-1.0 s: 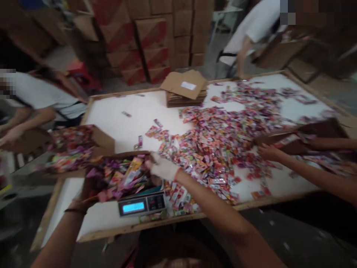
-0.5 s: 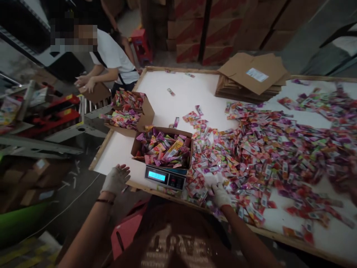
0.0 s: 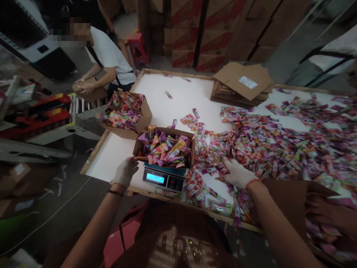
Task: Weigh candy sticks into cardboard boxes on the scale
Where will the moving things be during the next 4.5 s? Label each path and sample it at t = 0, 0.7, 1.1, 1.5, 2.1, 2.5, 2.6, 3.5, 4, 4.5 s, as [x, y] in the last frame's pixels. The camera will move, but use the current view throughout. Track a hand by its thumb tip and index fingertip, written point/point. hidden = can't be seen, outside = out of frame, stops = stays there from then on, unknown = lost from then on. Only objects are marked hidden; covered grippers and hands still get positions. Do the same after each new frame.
handful of wrapped candy sticks: hidden [201, 139] [246, 170] [179, 147] [179, 143] [240, 157] [237, 160] [228, 149] hidden hidden
right hand: [222, 172]/[219, 162] [200, 144]/[199, 144] [244, 169]/[246, 168] [177, 150]/[176, 145] [189, 145]/[192, 146] [252, 163]/[266, 170] [250, 162]/[262, 170] [237, 147]/[246, 153] unknown

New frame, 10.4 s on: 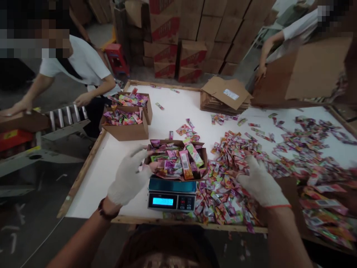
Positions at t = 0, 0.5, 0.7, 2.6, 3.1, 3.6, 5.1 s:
open cardboard box of candy sticks: [176, 160] [177, 164] [180, 168] hidden [120, 139] stops
open cardboard box of candy sticks: [315, 212] [315, 212] [315, 212] hidden [209, 164] [180, 162] [180, 162]
green wrapped candy stick: [194, 154] [209, 149] hidden hidden hidden hidden hidden
right hand: [230, 167]/[234, 155] [213, 150]/[215, 153] [213, 162]/[213, 162] unknown

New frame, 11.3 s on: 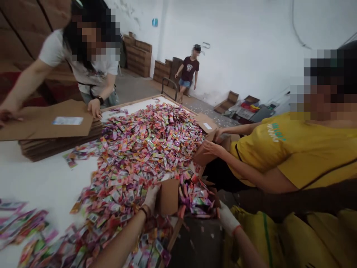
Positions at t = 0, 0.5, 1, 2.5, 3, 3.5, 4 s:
right hand: [209, 207]/[210, 206] outside outside/[114, 244] outside unknown

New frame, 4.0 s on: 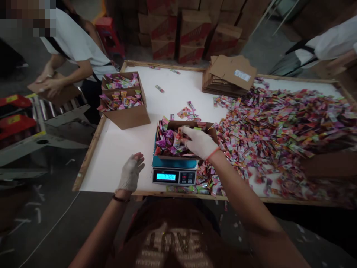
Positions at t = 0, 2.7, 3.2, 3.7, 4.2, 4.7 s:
open cardboard box of candy sticks: [332, 171] hidden [253, 151] [176, 139] stops
green and pink wrapped candy stick: hidden hidden hidden [143, 144] [126, 133] [158, 121]
handful of wrapped candy sticks: hidden hidden hidden hidden [216, 163] [217, 139]

